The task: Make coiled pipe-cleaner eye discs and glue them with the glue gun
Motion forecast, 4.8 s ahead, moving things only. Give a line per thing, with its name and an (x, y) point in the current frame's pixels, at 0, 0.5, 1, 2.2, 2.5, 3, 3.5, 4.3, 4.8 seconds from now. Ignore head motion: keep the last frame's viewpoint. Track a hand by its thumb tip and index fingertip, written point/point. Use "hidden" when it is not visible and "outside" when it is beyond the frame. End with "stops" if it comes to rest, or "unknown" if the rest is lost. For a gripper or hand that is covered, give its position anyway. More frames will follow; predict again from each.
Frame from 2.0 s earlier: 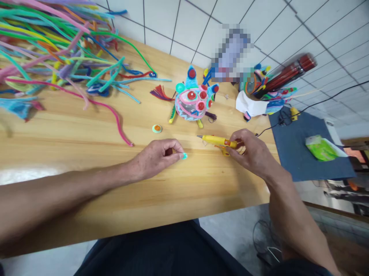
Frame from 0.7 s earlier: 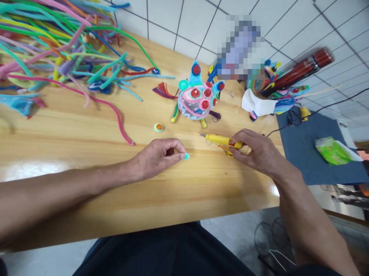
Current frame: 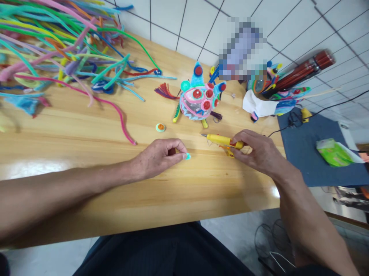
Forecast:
yellow glue gun: (227, 143) (227, 143) (227, 142) (227, 140) (221, 143) (218, 145) stops
right hand: (234, 147)/(232, 147) (234, 147)/(232, 146) (234, 146)/(232, 147) (230, 146)/(230, 136) (224, 149)/(225, 140) (220, 150)/(222, 143) stops

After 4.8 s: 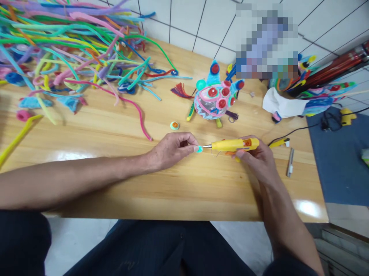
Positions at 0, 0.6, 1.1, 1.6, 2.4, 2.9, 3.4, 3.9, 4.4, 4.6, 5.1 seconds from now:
yellow glue gun: (234, 146) (233, 146) (237, 145) (234, 146) (268, 127) (271, 133) stops
right hand: (235, 151)/(237, 145) (234, 152)/(237, 146) (237, 151)/(238, 145) (235, 152)/(237, 146) (262, 130)/(268, 131) (207, 150)/(208, 151) (203, 148)/(204, 152) (201, 150)/(205, 155) stops

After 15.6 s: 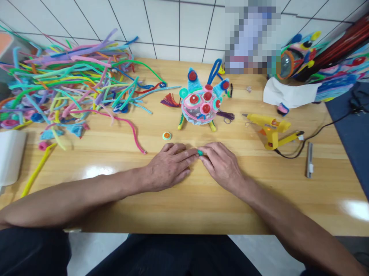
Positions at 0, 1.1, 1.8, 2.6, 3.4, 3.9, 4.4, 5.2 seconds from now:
left hand: (190, 168)/(197, 157) (190, 169)/(197, 154) (192, 168)/(193, 158) (195, 195)/(190, 190) (12, 108)/(32, 109) (36, 132)/(37, 131) unknown
right hand: (202, 154)/(196, 151) (204, 156)/(199, 152) (200, 152)/(201, 152) (203, 148)/(204, 153) (207, 153)/(205, 151) (207, 153)/(205, 151) (206, 154)/(204, 152) (206, 153)/(202, 153)

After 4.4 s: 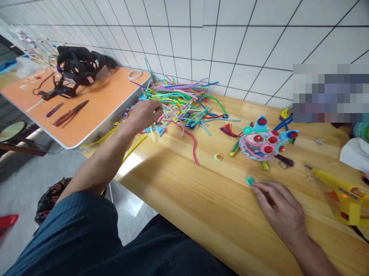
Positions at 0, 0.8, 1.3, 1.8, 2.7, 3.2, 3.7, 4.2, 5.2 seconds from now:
short red pipe cleaner: (216, 118) (216, 113) (197, 76) (208, 91) (209, 113) stops
short orange pipe cleaner: hidden hidden hidden hidden hidden hidden (193, 98) (253, 182) (261, 198)
right hand: (255, 189)/(253, 186) (255, 189)/(251, 187) (265, 185)/(261, 183) (263, 185)/(259, 184) (258, 186)/(254, 183) (257, 186)/(252, 184) (259, 186)/(251, 184) (263, 189)/(254, 186) (266, 202)/(263, 207)

